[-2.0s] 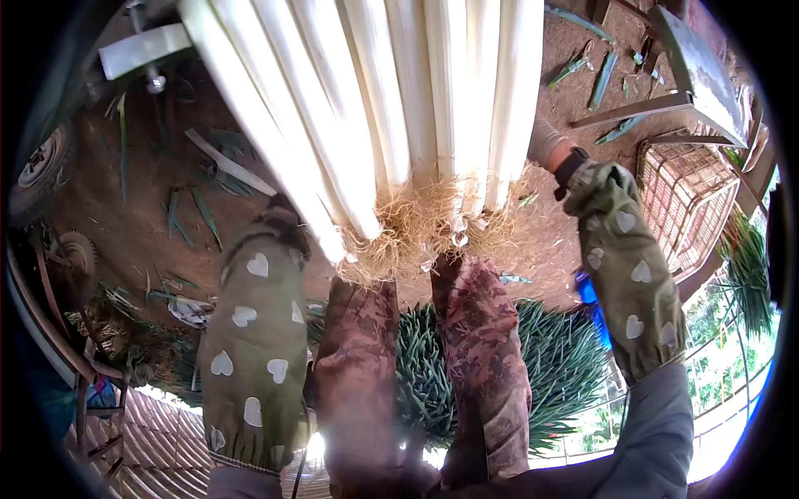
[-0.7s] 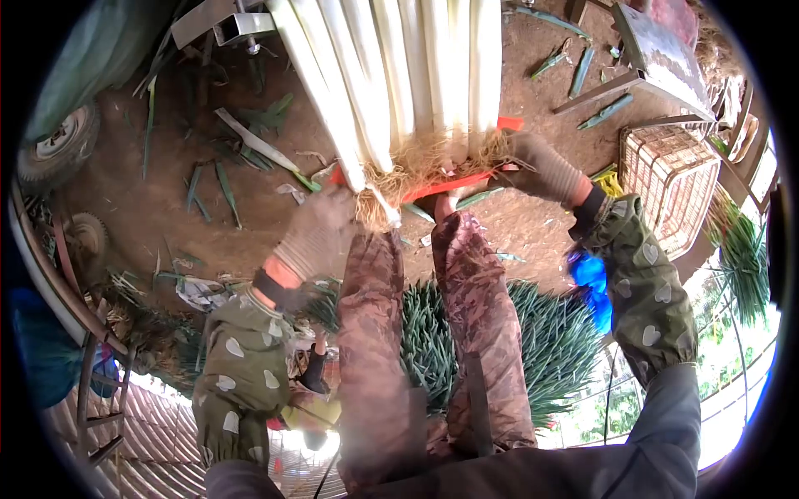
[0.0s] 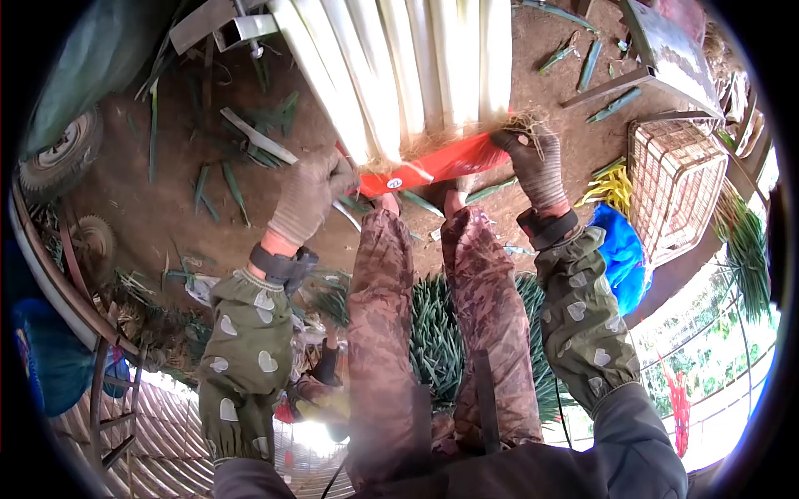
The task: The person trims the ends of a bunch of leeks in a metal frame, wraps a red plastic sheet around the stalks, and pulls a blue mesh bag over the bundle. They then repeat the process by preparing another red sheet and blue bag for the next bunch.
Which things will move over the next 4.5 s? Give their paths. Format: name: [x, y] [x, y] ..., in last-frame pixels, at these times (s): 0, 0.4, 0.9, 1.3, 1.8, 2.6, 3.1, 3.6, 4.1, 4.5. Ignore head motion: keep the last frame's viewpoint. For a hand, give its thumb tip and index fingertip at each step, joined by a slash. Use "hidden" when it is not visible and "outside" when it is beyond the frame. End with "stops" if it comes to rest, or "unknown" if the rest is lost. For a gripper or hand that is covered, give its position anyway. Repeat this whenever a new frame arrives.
red plastic sheet: [434, 166] [431, 163] [412, 172] [400, 188] [403, 177] [410, 165] [446, 166] [475, 163] [462, 156] [462, 156]
left hand: [350, 178]/[344, 182] [357, 160]/[345, 163] [357, 159]/[344, 160] [319, 123]/[309, 129] [358, 158]/[361, 174] [370, 184]/[368, 188] [388, 151]/[387, 156] [435, 181]/[408, 155] [479, 145]/[474, 101] [544, 211]/[543, 189]
right hand: [494, 133]/[497, 123] [492, 133]/[497, 127] [411, 170]/[405, 153] [448, 153]/[453, 131] [416, 167]/[413, 162] [411, 138]/[415, 136] [503, 141]/[498, 172] [612, 148]/[617, 136] [521, 385]/[520, 386] [546, 362]/[547, 357]

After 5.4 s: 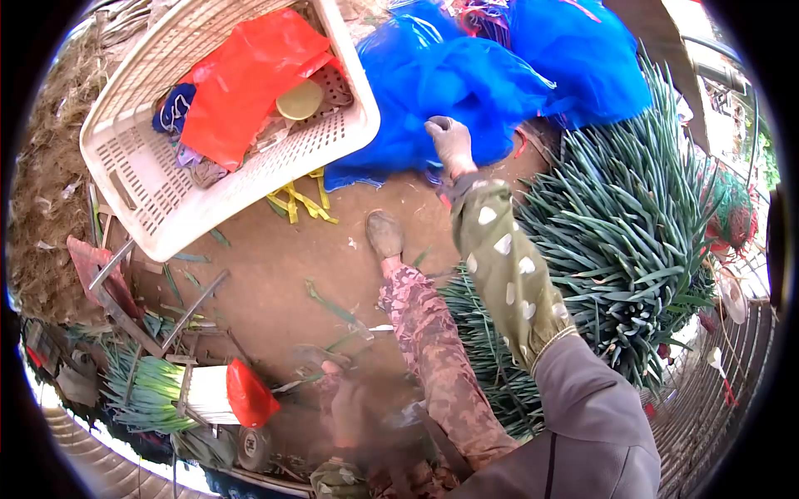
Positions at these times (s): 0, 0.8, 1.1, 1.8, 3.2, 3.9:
bundle of blue mesh bags with yellow drawstrings: [418, 112] [351, 284] [336, 319] [315, 352] [342, 262] [431, 172]
blue mesh bag with red drawstring: [431, 31] [431, 31] [431, 31] [431, 31] [458, 78] [591, 110]
left hand: [369, 391]/[366, 383] [357, 390]/[350, 364] [353, 425]/[341, 400] [358, 426]/[343, 402] [356, 368]/[345, 346] [460, 215]/[448, 192]
right hand: [423, 124]/[428, 120] [472, 266]/[470, 261] [409, 264]/[400, 260] [330, 458]/[321, 444] [423, 131]/[426, 125] [674, 187]/[664, 166]

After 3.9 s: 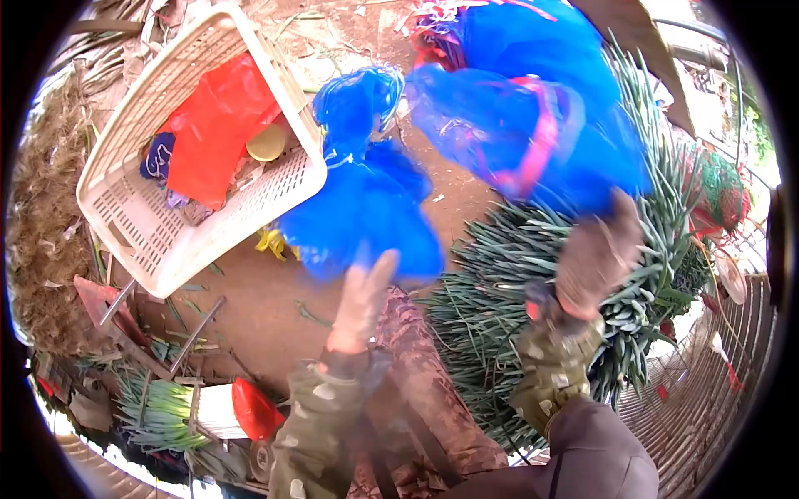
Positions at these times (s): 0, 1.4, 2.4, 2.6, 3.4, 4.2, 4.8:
bundle of blue mesh bags with yellow drawstrings: [360, 222] outside stops
blue mesh bag with red drawstring: [518, 135] [256, 485] [254, 468] [252, 473] [277, 450] [292, 465] [295, 418]
left hand: [393, 254]/[389, 230] [276, 497]/[259, 490] [249, 492]/[250, 492] outside [294, 481]/[292, 479] [313, 461]/[312, 459] [306, 441]/[312, 437]
right hand: [611, 207]/[601, 185] [246, 493]/[246, 488] [257, 475]/[227, 470] [268, 470]/[241, 467] [226, 449]/[230, 447] outside/[277, 497] [277, 430]/[277, 425]

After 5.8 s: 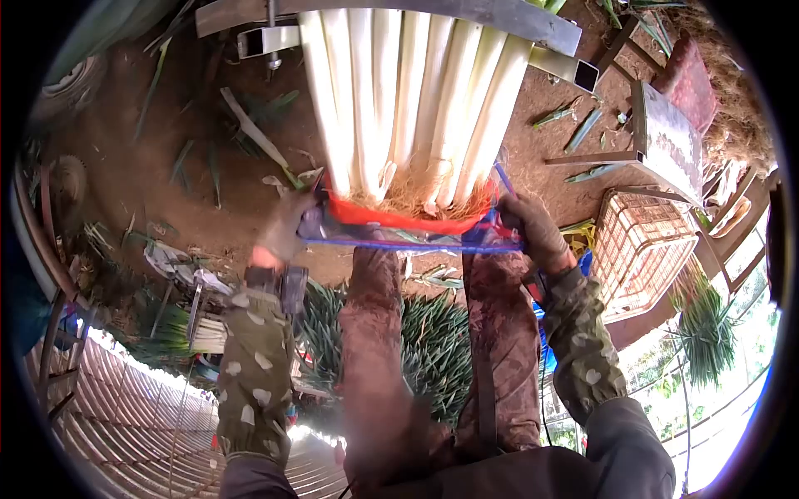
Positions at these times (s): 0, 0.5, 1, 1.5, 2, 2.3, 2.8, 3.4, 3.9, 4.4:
blue mesh bag with red drawstring: [409, 240] [414, 157] [411, 166] [408, 136] [408, 154] [409, 144] [416, 151] [407, 174] [406, 138] [422, 116]
left hand: [315, 202]/[316, 183] [289, 139]/[281, 123] [326, 111]/[327, 103] [263, 104]/[249, 68] [274, 118]/[278, 102] [284, 129]/[279, 94] [285, 130]/[267, 99] [294, 131]/[293, 91] [277, 114]/[261, 72] [244, 71]/[235, 52]
right hand: [511, 191]/[503, 203] [544, 108]/[536, 110] [506, 124]/[506, 137] [528, 72]/[522, 67] [517, 102]/[511, 99] [528, 85]/[513, 103] [524, 100]/[522, 94] [496, 147]/[495, 147] [527, 90]/[523, 84] [592, 67]/[587, 52]

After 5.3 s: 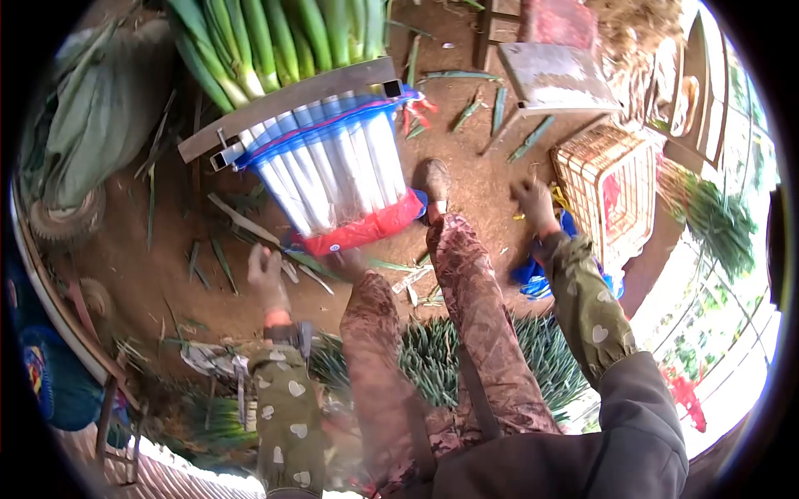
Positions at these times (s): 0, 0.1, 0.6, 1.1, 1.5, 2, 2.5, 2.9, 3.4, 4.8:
blue mesh bag with white drawstring: hidden hidden [583, 266] [583, 266] [583, 266] [616, 322] [602, 303] [602, 303] hidden hidden
blue mesh bag with yellow drawstring: hidden hidden hidden hidden hidden hidden hidden [571, 269] [615, 331] [520, 388]
left hand: [275, 251]/[265, 242] [299, 278]/[296, 272] [364, 338]/[359, 337] [504, 339]/[501, 339] [515, 342]/[511, 342] [546, 334]/[542, 334] [527, 343]/[522, 338] [492, 339]/[486, 337] [543, 337]/[537, 334] [501, 407]/[511, 402]
right hand: [512, 189]/[513, 188] [522, 257]/[524, 254] [512, 372]/[510, 375] [576, 313]/[581, 307] [587, 275]/[591, 271] [639, 353]/[638, 351] [563, 304]/[568, 300] [570, 277]/[573, 277] [637, 367]/[634, 365] [511, 357]/[503, 350]

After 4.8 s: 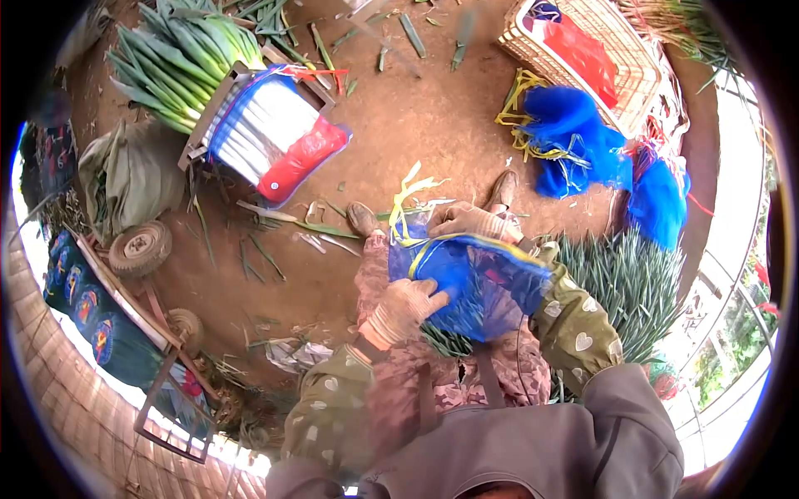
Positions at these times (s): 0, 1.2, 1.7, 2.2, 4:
blue mesh bag with yellow drawstring: [464, 277] [373, 230] [332, 219] [317, 248] [291, 196]
left hand: [429, 302]/[446, 294] [313, 227]/[312, 223] [332, 253]/[325, 244] [256, 281]/[258, 266] [234, 244]/[245, 246]
right hand: [436, 233]/[431, 229] [475, 217]/[481, 199] [388, 221]/[368, 203] [425, 234]/[428, 227] [397, 124]/[396, 140]

